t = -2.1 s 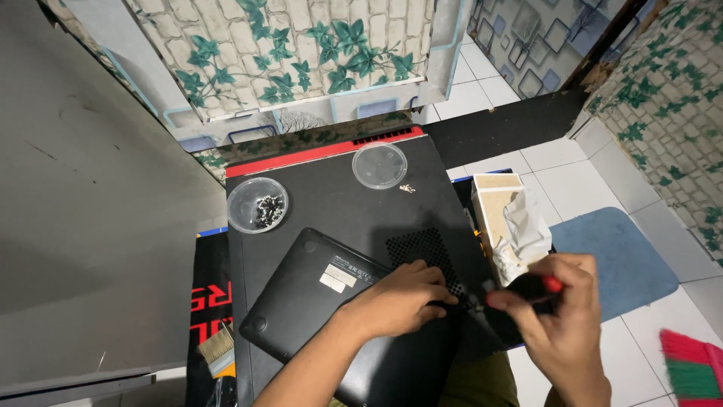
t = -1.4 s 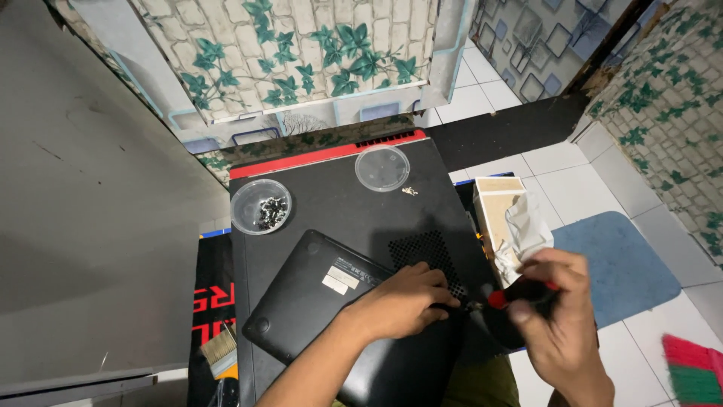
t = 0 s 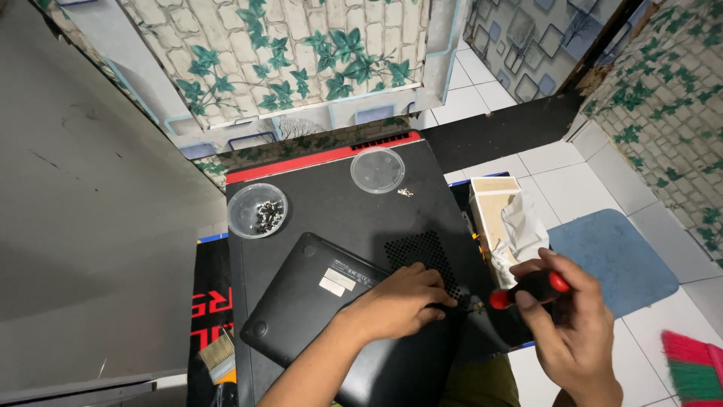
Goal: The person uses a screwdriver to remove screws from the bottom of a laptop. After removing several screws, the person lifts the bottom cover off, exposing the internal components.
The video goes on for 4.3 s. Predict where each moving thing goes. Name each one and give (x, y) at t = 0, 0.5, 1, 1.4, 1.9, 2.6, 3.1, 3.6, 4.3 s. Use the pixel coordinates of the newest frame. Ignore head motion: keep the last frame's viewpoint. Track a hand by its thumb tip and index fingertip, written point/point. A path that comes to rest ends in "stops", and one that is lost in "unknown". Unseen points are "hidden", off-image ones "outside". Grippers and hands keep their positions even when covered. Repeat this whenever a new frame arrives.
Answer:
red and black screwdriver: (513, 296) (539, 300) (564, 313) (569, 314) (569, 293) (543, 287) (541, 286) (534, 275) (350, 186)
left hand: (440, 316)/(454, 307) (454, 315)/(459, 310) (469, 310)/(466, 310) (470, 306)/(469, 302) (458, 290)/(459, 294) (463, 295)/(464, 296) (464, 293)/(463, 294) (367, 243)/(377, 238) (302, 235)/(307, 231)
right hand: (525, 296)/(548, 256) (557, 298)/(589, 261) (582, 308)/(621, 274) (591, 304)/(637, 276) (619, 283)/(643, 262) (585, 278)/(611, 261) (582, 278)/(609, 259) (582, 269)/(603, 253) (355, 170)/(368, 137)

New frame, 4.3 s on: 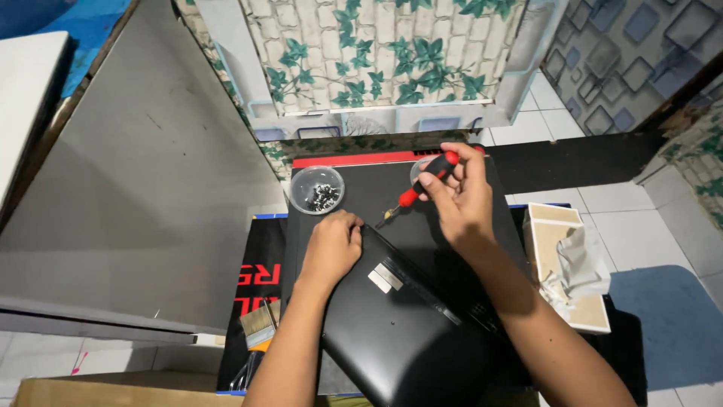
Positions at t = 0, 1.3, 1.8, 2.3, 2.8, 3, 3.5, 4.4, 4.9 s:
red and black screwdriver: (417, 190) (383, 189) (368, 195) (378, 190) (367, 191) (369, 192) stops
left hand: (356, 229)/(361, 227) (358, 230)/(363, 231) (358, 229)/(362, 230) (354, 231)/(362, 230) (353, 231)/(361, 229) (354, 231)/(361, 230) (355, 231)/(361, 230) (364, 205)/(372, 184) (370, 204)/(374, 193)
right hand: (425, 175)/(444, 146) (383, 182)/(383, 151) (361, 181)/(355, 165) (380, 169)/(375, 157) (367, 168)/(351, 155) (373, 162)/(357, 158) (368, 168)/(361, 160) (385, 166)/(367, 151) (369, 183)/(369, 142)

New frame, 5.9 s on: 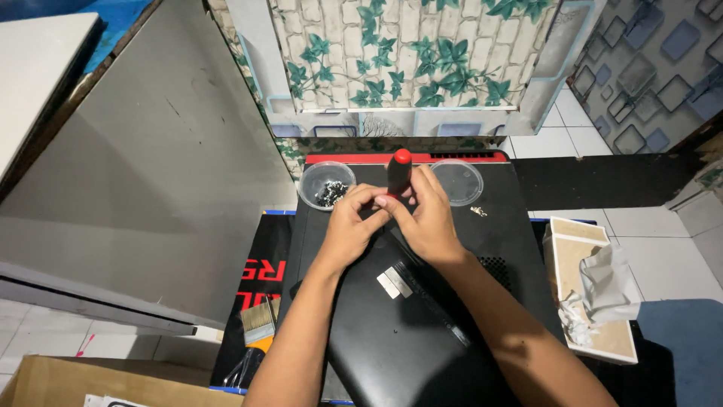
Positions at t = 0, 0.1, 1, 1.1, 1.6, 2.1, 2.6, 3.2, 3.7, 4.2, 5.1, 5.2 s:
left hand: (394, 210)/(394, 191) (393, 212)/(394, 201) (396, 209)/(394, 207) (395, 211)/(390, 210) (392, 211)/(381, 209) (399, 213)/(392, 211) (395, 211)/(383, 213) stops

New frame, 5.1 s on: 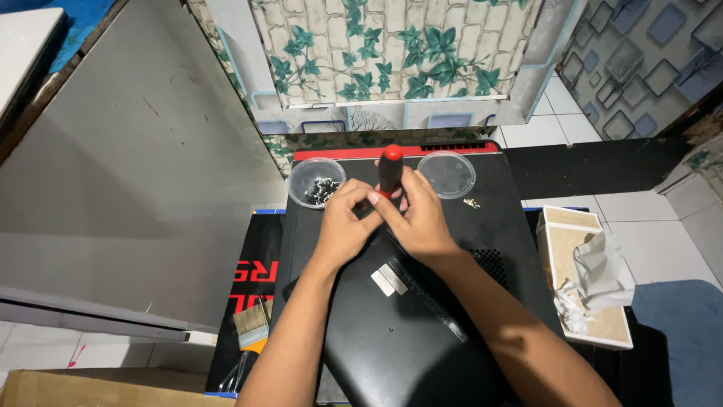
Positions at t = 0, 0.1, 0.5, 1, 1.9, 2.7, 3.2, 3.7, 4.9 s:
red and black screwdriver: (387, 189) (389, 190) (392, 184) (399, 180) (405, 176) (424, 167) (419, 172) (420, 172) (497, 280)
left hand: (393, 208)/(380, 209) (390, 208)/(377, 212) (365, 202)/(377, 197) (362, 213)/(376, 210) (375, 222)/(379, 223) (384, 197)/(386, 197) (393, 203)/(394, 200) (381, 194)/(382, 191) (279, 377)/(281, 381)
right hand: (374, 196)/(380, 170) (373, 196)/(381, 168) (383, 194)/(389, 164) (389, 189)/(412, 141) (397, 182)/(421, 135) (422, 160)/(446, 140) (418, 165)/(440, 144) (418, 163)/(440, 144) (490, 298)/(495, 268)

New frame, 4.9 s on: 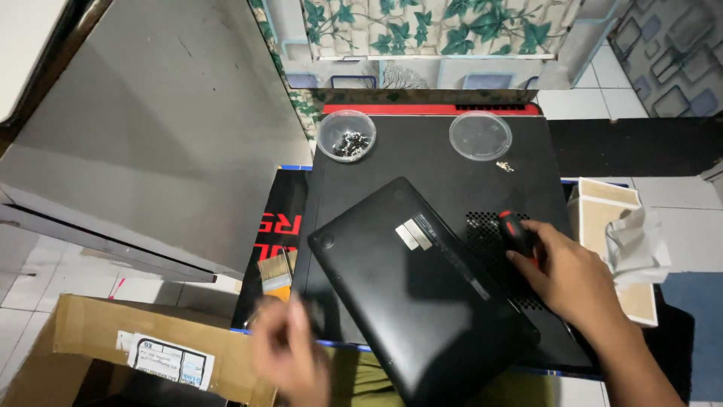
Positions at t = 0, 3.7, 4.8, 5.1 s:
black laptop: (420, 289) (421, 295) (388, 277) (385, 272)
right hand: (514, 258)/(522, 230) (477, 325)/(479, 303) (413, 296)/(406, 309) (407, 299)/(408, 318)

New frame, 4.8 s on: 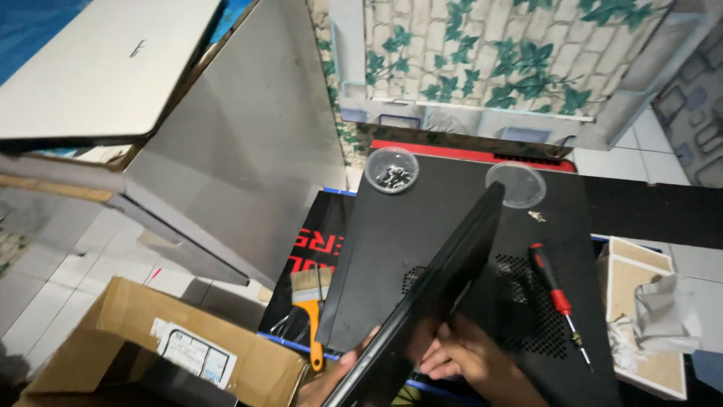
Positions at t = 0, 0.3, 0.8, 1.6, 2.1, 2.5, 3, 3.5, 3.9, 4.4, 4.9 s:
black laptop: (420, 305) (417, 301) (418, 302) (419, 303) (426, 308) (431, 306) (428, 307) (433, 306) (436, 305) (441, 303) (412, 292)
right hand: (440, 328)/(431, 339) (436, 330)/(434, 348) (432, 331)/(437, 353) (430, 331)/(442, 349) (436, 354)/(440, 340) (425, 367)/(438, 338) (411, 355)/(429, 333) (411, 350)/(420, 327) (418, 351)/(429, 346) (418, 365)/(410, 372) (395, 365)/(405, 378)

